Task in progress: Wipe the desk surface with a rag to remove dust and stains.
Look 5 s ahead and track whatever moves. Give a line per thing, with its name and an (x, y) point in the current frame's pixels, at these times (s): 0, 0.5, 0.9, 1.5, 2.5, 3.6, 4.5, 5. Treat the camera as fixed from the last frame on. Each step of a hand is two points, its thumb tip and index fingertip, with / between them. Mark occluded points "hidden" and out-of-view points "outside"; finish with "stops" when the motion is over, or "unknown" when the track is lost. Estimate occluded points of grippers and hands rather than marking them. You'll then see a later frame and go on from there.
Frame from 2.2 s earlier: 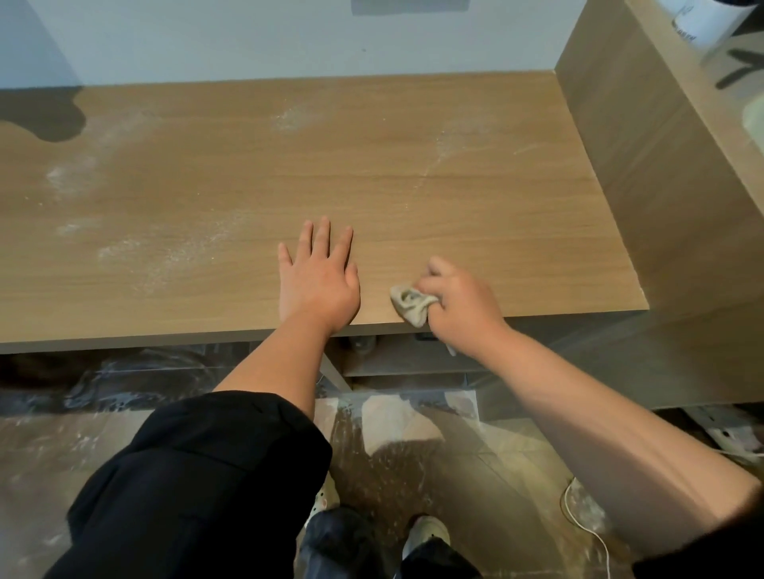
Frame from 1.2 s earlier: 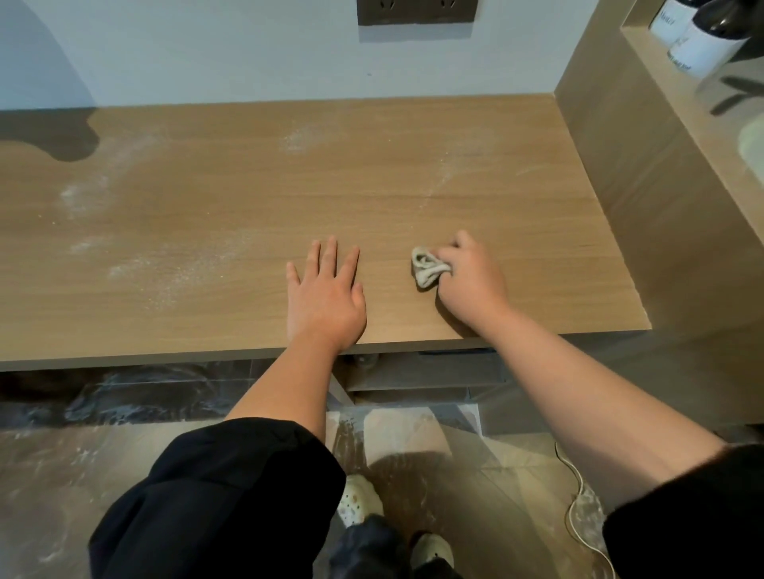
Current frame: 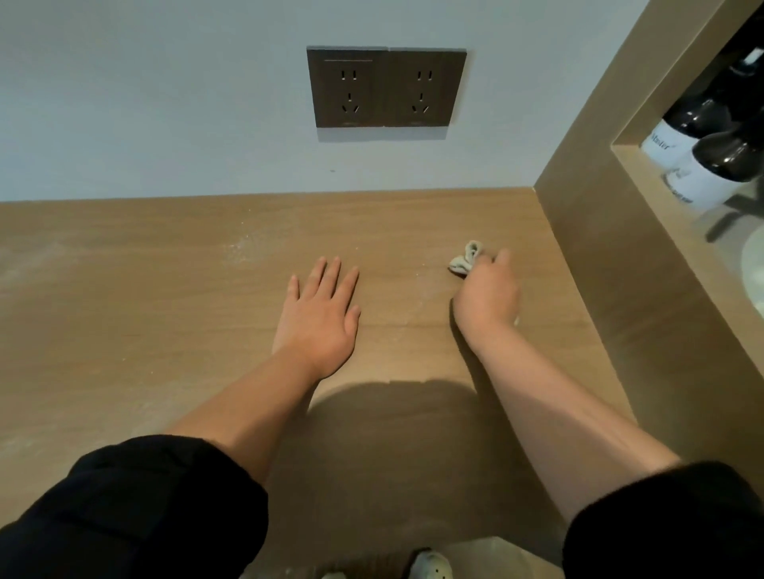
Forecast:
small grey-beige rag: (468, 259) (504, 207) (417, 246) (436, 193) (433, 247) (435, 293) (411, 278) (426, 286)
right hand: (488, 270)/(485, 258) (509, 229)/(511, 215) (428, 252)/(423, 233) (457, 201)/(445, 195) (452, 258)/(434, 262) (457, 305)/(440, 298) (427, 281)/(418, 294) (434, 284)/(423, 295)

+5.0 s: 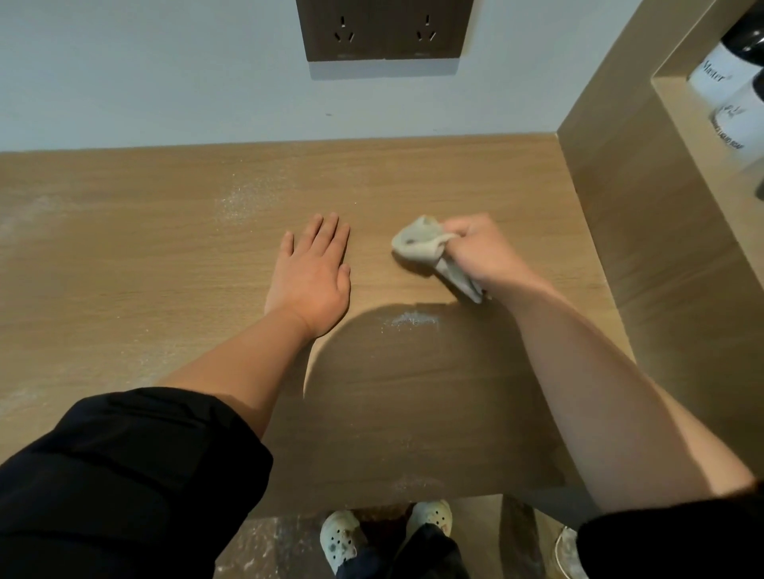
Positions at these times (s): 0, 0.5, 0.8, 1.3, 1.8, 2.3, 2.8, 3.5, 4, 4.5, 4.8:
small grey-beige rag: (427, 245) (438, 149) (369, 146) (387, 257) (388, 253) (420, 216) (451, 158) (465, 224) (432, 284) (419, 299) (387, 258)
left hand: (344, 258)/(341, 216) (342, 254)/(331, 206) (339, 254)/(327, 209) (338, 254)/(326, 209) (343, 255)/(334, 210) (346, 256)/(344, 213) (347, 257)/(345, 213) (343, 257)/(342, 217) (315, 334)/(311, 284) (304, 406)/(293, 349) (301, 404)/(294, 348)
right hand: (437, 242)/(423, 255) (456, 162)/(443, 157) (388, 151)/(375, 153) (402, 244)/(389, 259) (408, 241)/(400, 260) (444, 222)/(423, 230) (471, 175)/(454, 179) (481, 234)/(458, 225) (456, 306)/(448, 290) (444, 310)/(416, 303) (415, 267)/(395, 278)

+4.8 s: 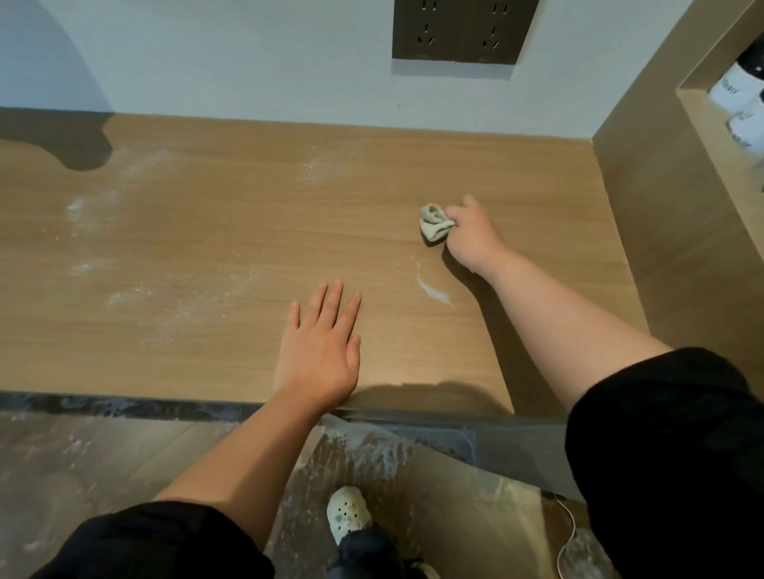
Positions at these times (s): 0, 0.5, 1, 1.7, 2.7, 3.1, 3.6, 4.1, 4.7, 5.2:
small grey-beige rag: (436, 223) (420, 344) (449, 308) (443, 399) (483, 316) (422, 393) (568, 293) (590, 244) (624, 307) (644, 389)
left hand: (356, 327)/(354, 281) (352, 326)/(354, 283) (351, 325)/(352, 282) (350, 324)/(352, 283) (351, 324)/(352, 283) (354, 324)/(353, 284) (464, 347)/(464, 301) (468, 351)/(469, 306) stops
right hand: (459, 234)/(441, 240) (435, 330)/(419, 347) (473, 309)/(458, 322) (451, 381)/(435, 404) (499, 338)/(494, 291) (450, 387)/(418, 374) (594, 315)/(579, 306) (621, 256)/(612, 251) (625, 336)/(624, 323) (639, 426)/(646, 412)

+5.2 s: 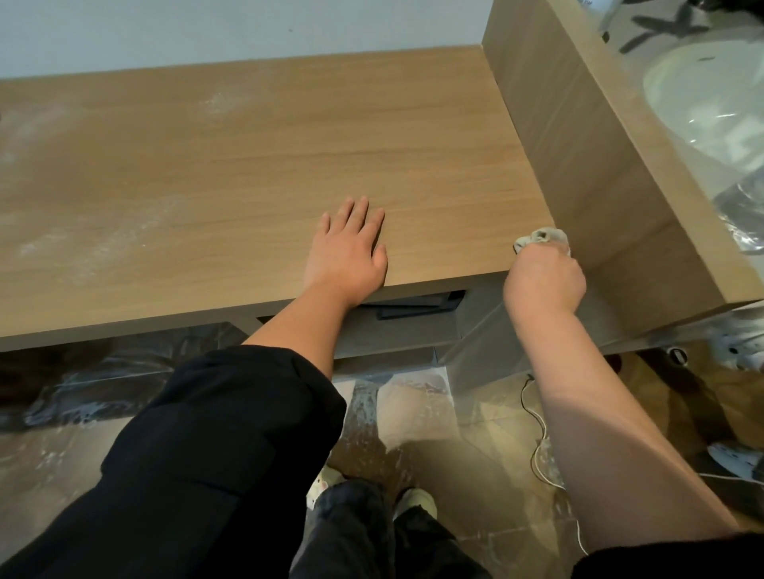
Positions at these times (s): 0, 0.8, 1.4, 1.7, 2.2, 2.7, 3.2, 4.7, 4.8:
small grey-beige rag: (541, 240) (440, 213) (371, 207) (356, 206) (379, 171) (288, 287) (350, 204) (163, 177) (218, 182)
left hand: (379, 239)/(378, 202) (361, 232)/(357, 187) (228, 250)/(218, 211) (224, 251)/(213, 215) (224, 253)/(214, 214) (224, 254)/(214, 214) (225, 252)/(215, 211) (29, 265)/(25, 227) (31, 265)/(28, 228)
right hand: (540, 272)/(547, 262) (463, 230)/(452, 210) (391, 228)/(382, 203) (372, 239)/(362, 184) (400, 193)/(391, 161) (304, 279)/(272, 268) (370, 224)/(362, 176) (181, 198)/(174, 189) (232, 203)/(235, 185)

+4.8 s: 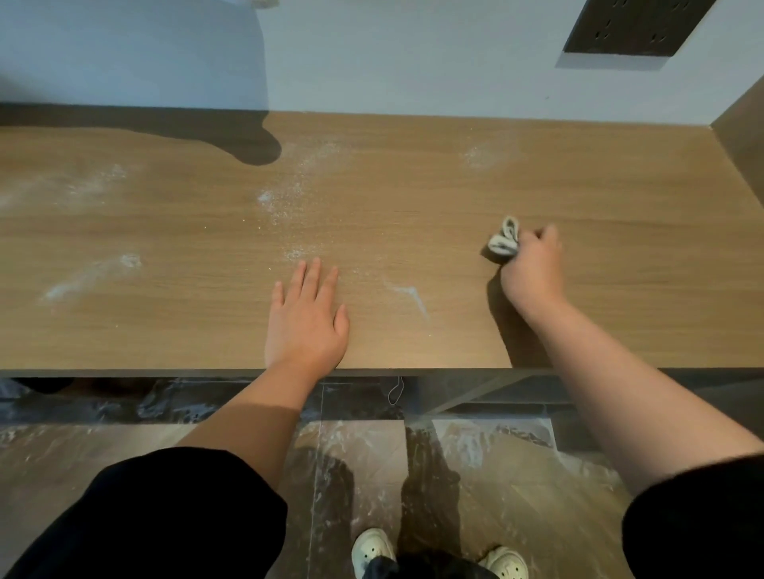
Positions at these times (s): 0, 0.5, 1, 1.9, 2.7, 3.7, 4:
small grey-beige rag: (505, 239) (435, 271) (453, 293) (430, 272) (440, 255) (508, 138) (447, 172)
left hand: (340, 298)/(330, 260) (339, 300)/(330, 261) (340, 301)/(331, 261) (342, 300)/(331, 260) (344, 298)/(329, 255) (393, 193)/(382, 163) (393, 194)/(381, 162)
right hand: (524, 262)/(517, 243) (458, 288)/(447, 264) (457, 328)/(478, 271) (450, 299)/(450, 249) (462, 274)/(446, 272) (518, 152)/(521, 133) (465, 185)/(452, 156)

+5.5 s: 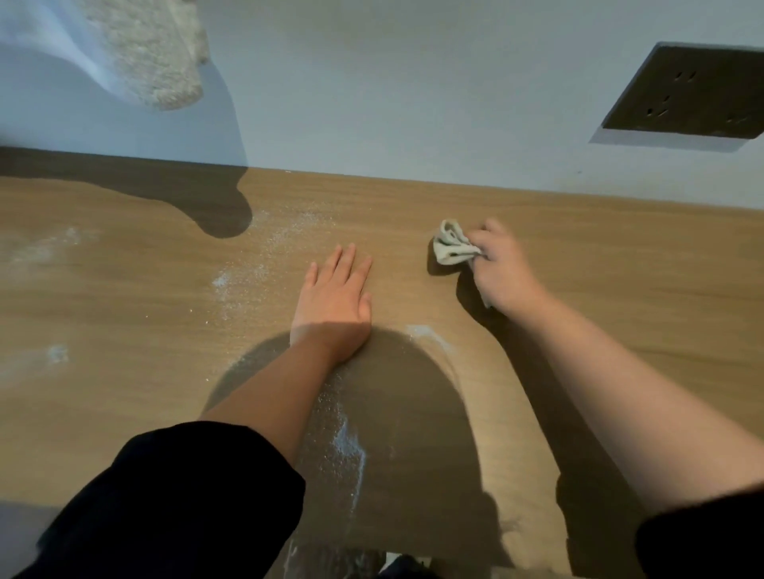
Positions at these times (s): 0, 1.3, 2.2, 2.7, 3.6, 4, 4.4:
small grey-beige rag: (454, 245) (553, 295) (457, 319) (346, 358) (428, 367) (340, 354) (309, 402)
left hand: (365, 285)/(365, 245) (378, 292)/(372, 250) (330, 330)/(330, 284) (256, 428)/(255, 370) (260, 433)/(257, 374) (259, 432)/(253, 371) (255, 429)/(247, 370)
right hand: (473, 261)/(458, 266) (572, 334)/(558, 310) (473, 354)/(476, 303) (370, 387)/(355, 356) (453, 406)/(435, 376) (370, 363)/(344, 372) (338, 386)/(302, 401)

